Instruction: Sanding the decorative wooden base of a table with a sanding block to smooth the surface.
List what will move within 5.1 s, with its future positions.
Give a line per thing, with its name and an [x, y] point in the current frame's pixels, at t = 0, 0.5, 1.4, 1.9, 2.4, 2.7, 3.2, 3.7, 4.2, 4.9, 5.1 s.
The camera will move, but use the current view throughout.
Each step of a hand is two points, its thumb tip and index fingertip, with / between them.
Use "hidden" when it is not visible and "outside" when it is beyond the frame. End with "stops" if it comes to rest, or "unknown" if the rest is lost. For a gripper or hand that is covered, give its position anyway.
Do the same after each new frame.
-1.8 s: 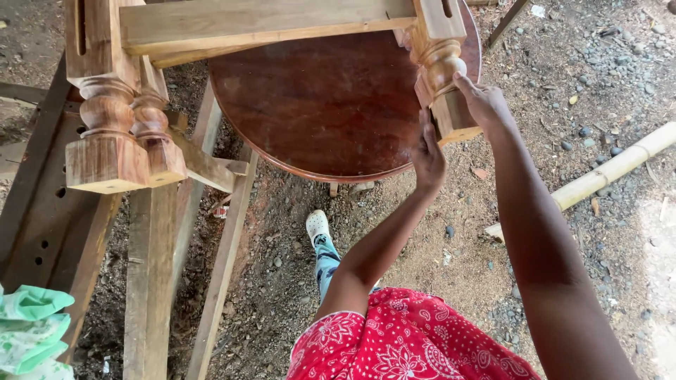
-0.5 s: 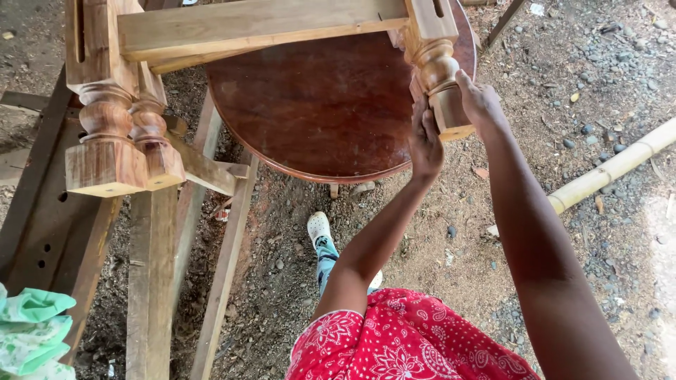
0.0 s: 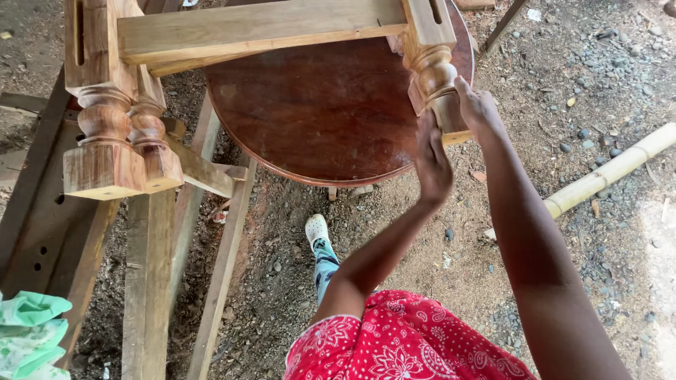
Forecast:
gray sanding block: [433, 122] [441, 137] [441, 134] [448, 124] [440, 112] [438, 137] [430, 144] [429, 137] [398, 173] [398, 197] [396, 199]
left hand: [433, 134]/[433, 112] [442, 148]/[441, 121] [442, 146]/[439, 120] [452, 139]/[449, 112] [440, 125]/[436, 103] [439, 147]/[437, 123] [432, 151]/[429, 130] [428, 147]/[426, 125] [391, 173]/[395, 162] [382, 186]/[392, 180] [381, 187]/[392, 182]
right hand: [460, 79]/[456, 102] [460, 82]/[460, 104] [458, 80]/[455, 106] [458, 81]/[450, 107] [461, 78]/[453, 104] [458, 79]/[454, 105] [459, 81]/[454, 109] [460, 81]/[456, 104] [437, 112]/[468, 73] [443, 118]/[443, 92] [440, 130]/[441, 105]

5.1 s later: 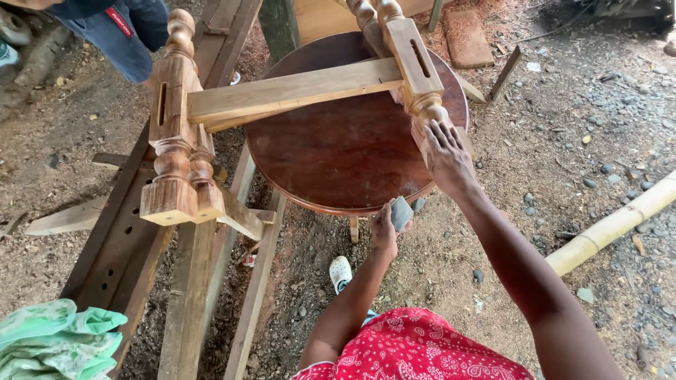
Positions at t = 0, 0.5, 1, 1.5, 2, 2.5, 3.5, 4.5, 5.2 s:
gray sanding block: [401, 213] [402, 209] [479, 204] [493, 208] [515, 185] [462, 153] [450, 166] [450, 159] [438, 139]
left hand: [386, 203]/[397, 199] [388, 198]/[389, 196] [473, 186]/[485, 193] [492, 200]/[492, 214] [506, 153]/[515, 163] [420, 104]/[395, 89] [424, 109]/[398, 89] [415, 115]/[401, 91] [422, 119]/[401, 96]
right hand: [430, 146]/[429, 125] [428, 148]/[426, 121] outside [569, 267]/[577, 272] [521, 179]/[526, 166] [463, 157]/[459, 140] [454, 178]/[449, 159] [455, 172]/[447, 152] [447, 148]/[435, 138]

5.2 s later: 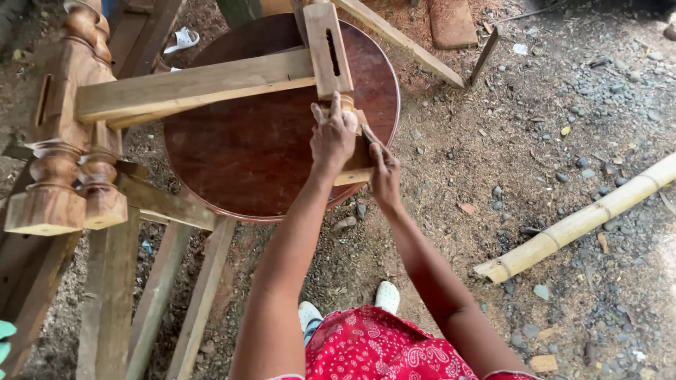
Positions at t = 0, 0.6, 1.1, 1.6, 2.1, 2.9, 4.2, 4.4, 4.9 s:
gray sanding block: [369, 137] [371, 147] [363, 151] [357, 151] [359, 160] [353, 139] [359, 127] [368, 153] [364, 142]
left hand: [354, 115]/[333, 91] [351, 107]/[349, 91] [348, 106]/[348, 91] [347, 107]/[346, 91] stops
right hand: [374, 147]/[367, 136] [373, 154]/[371, 141] [365, 159]/[363, 142] [356, 161]/[355, 144] [353, 178]/[353, 157] [351, 152]/[354, 133] [360, 127]/[360, 113] [368, 156]/[369, 141] [369, 146]/[363, 131]

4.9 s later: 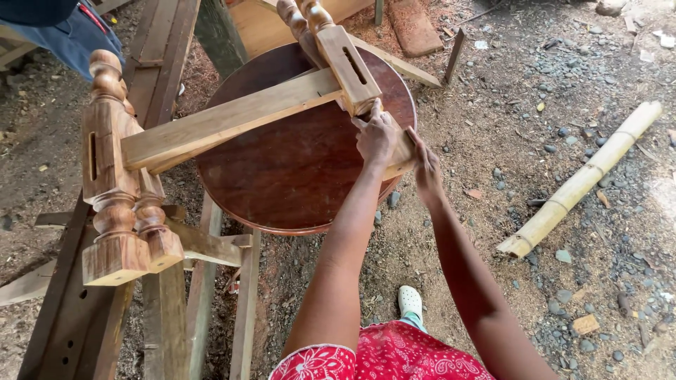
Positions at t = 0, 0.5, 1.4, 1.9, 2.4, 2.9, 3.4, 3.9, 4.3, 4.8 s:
gray sanding block: [412, 141] [407, 135] [419, 160] [415, 148] [409, 164] [403, 172] [401, 164] [403, 165] [401, 159] [401, 157]
left hand: [382, 111]/[375, 98] [380, 110]/[374, 97] [381, 111]/[374, 97] [383, 114]/[374, 97] [375, 122]/[368, 108] [372, 125]/[366, 112] [376, 125]/[368, 112] [376, 125]/[369, 111] [375, 122]/[369, 107] [373, 121]/[366, 106]
right hand: [419, 143]/[407, 132] [418, 138]/[405, 130] [430, 157]/[416, 142] [426, 151]/[412, 138] [416, 170]/[404, 155] [410, 177]/[399, 161] [411, 166]/[397, 153] [412, 168]/[397, 155] [408, 162]/[392, 152] [412, 159]/[394, 147]

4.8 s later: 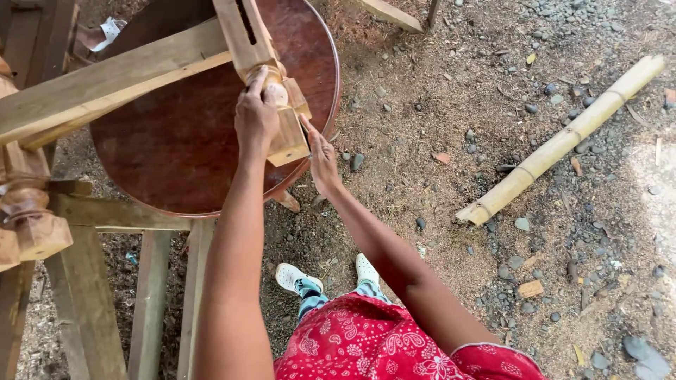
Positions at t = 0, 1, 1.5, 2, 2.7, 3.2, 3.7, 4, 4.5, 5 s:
gray sanding block: [306, 129] [298, 126] [299, 124] [302, 137] [302, 136] [306, 137] [312, 150] [297, 114] [302, 124] [304, 127]
right hand: [315, 131]/[303, 117] [305, 136]/[296, 118] [305, 136]/[296, 116] [310, 146]/[302, 126] [314, 150]/[304, 127] [317, 151]/[306, 132] [320, 148]/[307, 130] [305, 114]/[291, 102] [311, 128]/[299, 113] [314, 125]/[300, 112]

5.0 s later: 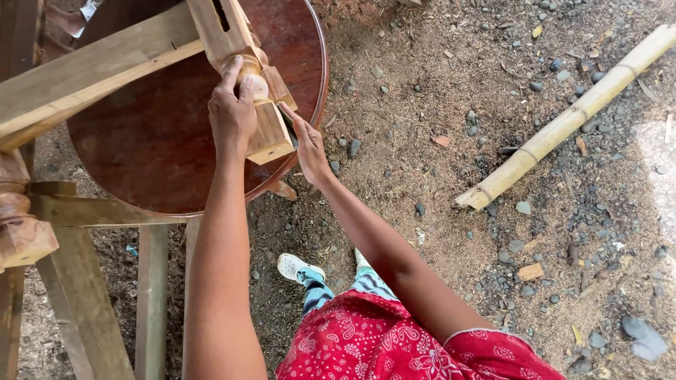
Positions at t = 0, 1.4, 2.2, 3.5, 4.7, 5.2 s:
gray sanding block: [288, 122] [295, 145] [284, 123] [296, 143] [322, 126] [304, 145]
left hand: [247, 78]/[238, 56] [249, 81]/[242, 60] [250, 80]/[240, 60] [252, 82]/[242, 62] [243, 91]/[251, 95] [266, 117]/[278, 122]
right hand: [298, 120]/[284, 106] [303, 157]/[294, 134] [290, 135]/[282, 112] [308, 155]/[298, 133] [334, 127]/[327, 110] [305, 147]/[299, 128]

